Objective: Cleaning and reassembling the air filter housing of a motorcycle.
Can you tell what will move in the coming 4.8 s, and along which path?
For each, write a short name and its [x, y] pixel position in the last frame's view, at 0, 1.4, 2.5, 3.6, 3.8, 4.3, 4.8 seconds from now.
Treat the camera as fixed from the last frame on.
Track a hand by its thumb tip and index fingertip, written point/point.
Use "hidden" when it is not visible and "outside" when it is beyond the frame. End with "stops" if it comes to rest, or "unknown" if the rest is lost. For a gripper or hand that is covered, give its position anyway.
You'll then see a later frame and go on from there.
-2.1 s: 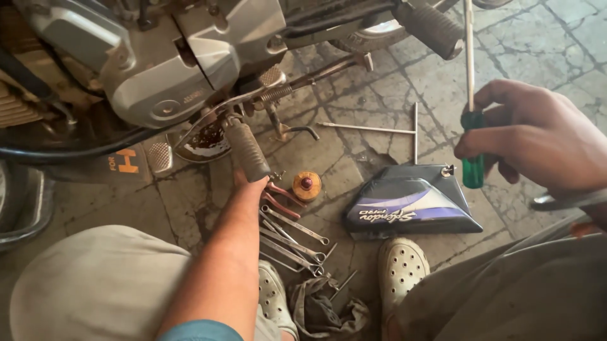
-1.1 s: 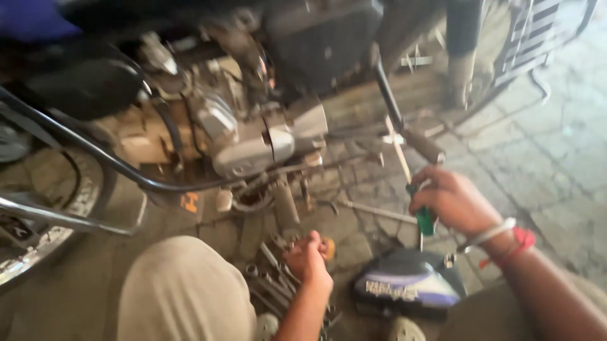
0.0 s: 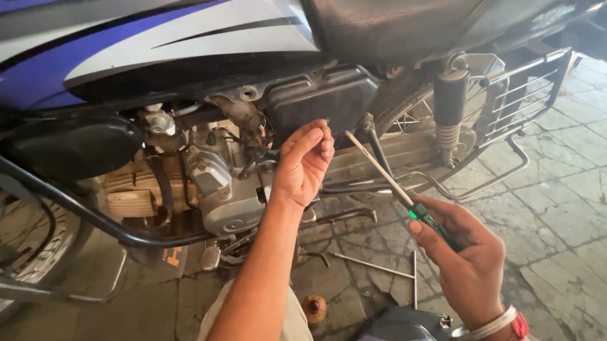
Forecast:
green-handled screwdriver: [414, 206] [390, 194] [364, 145] [360, 131] [363, 130] [360, 129] [357, 132]
small metal screw: [324, 124] [327, 130] [323, 81] stops
left hand: [316, 133]/[321, 124] [319, 131]/[331, 126] [325, 88]/[345, 88] [337, 97]/[344, 99] stops
right hand: [413, 228]/[418, 201] [392, 215]/[400, 187] [366, 161]/[375, 140] [370, 136]/[356, 144] [375, 137]/[355, 157] [381, 131]/[357, 156] [378, 135]/[358, 151]

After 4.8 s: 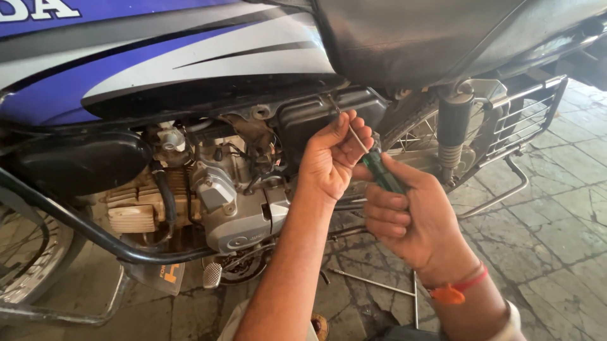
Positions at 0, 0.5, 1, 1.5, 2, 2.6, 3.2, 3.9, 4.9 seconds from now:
left hand: [342, 117]/[351, 117] [343, 118]/[351, 117] [346, 121]/[351, 119] [342, 119]/[347, 119] [339, 117]/[345, 119] [342, 119]/[347, 119] [337, 116]/[344, 116] [336, 112]/[341, 115] [330, 115]/[339, 117]
right hand: [389, 156]/[369, 173] [380, 152]/[354, 175] [390, 149]/[359, 175] [386, 149]/[359, 178] [376, 150]/[354, 176] [379, 151]/[358, 173] [379, 146]/[361, 164] [363, 189]/[360, 170] [355, 180]/[358, 168]

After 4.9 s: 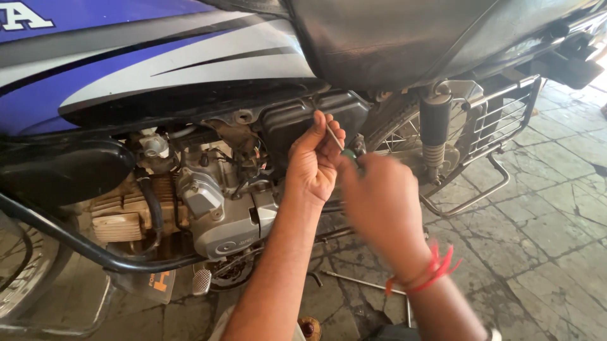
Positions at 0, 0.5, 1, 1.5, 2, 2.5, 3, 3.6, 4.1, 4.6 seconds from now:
right hand: [342, 182]/[345, 169] [337, 158]/[355, 178] [352, 147]/[347, 170] [344, 156]/[359, 151] [345, 154]/[363, 163] [348, 153]/[359, 175] [360, 147]/[349, 175] [359, 145]/[346, 172] [348, 155]/[364, 175] [366, 147]/[352, 169]

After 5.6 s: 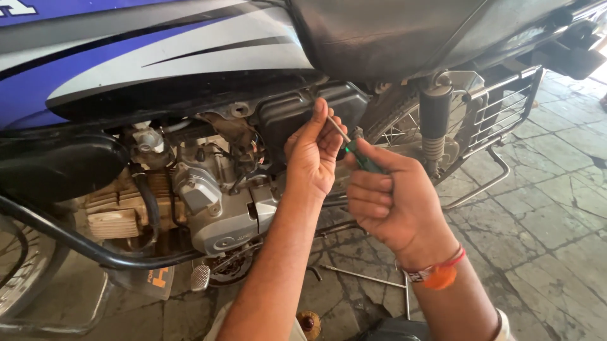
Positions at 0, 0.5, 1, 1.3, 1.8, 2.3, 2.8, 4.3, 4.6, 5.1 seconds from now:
green-handled screwdriver: [349, 141] [352, 143] [351, 142] [347, 142] [348, 142] [346, 145] [345, 145] [352, 153] [430, 173] [454, 188]
left hand: [321, 105]/[327, 114] [324, 105]/[330, 114] [323, 104]/[329, 114] [321, 104]/[328, 114] [322, 104]/[328, 114] [320, 106]/[327, 115] [319, 105]/[326, 113] [322, 233]/[314, 245] outside [267, 287]/[263, 284]
right hand: [360, 145]/[352, 169] [367, 142]/[352, 166] [356, 142]/[350, 171] [351, 144]/[352, 170] [351, 152]/[361, 164] [346, 156]/[366, 173] [352, 145]/[349, 164] [364, 147]/[351, 153] [446, 175]/[435, 182] [472, 217]/[447, 206]

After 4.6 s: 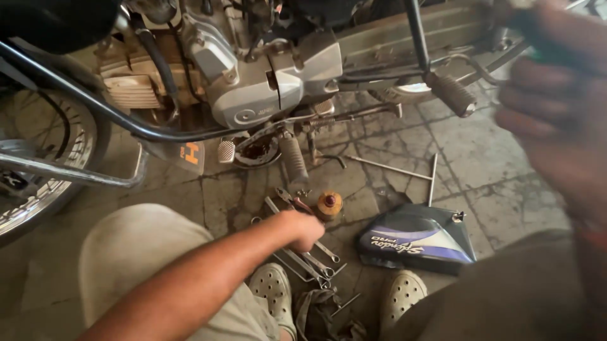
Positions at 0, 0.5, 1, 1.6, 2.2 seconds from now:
green-handled screwdriver: [526, 19] [542, 72] [525, 70] [523, 53] [447, 89]
left hand: [295, 245]/[298, 241] [293, 191]/[289, 188] [295, 192]/[291, 190] [294, 219]/[294, 205] [357, 99]/[361, 94]
right hand: [555, 21]/[532, 34] [557, 112]/[522, 100] [531, 97]/[503, 89] [539, 56]/[506, 64] [456, 97]/[440, 95]

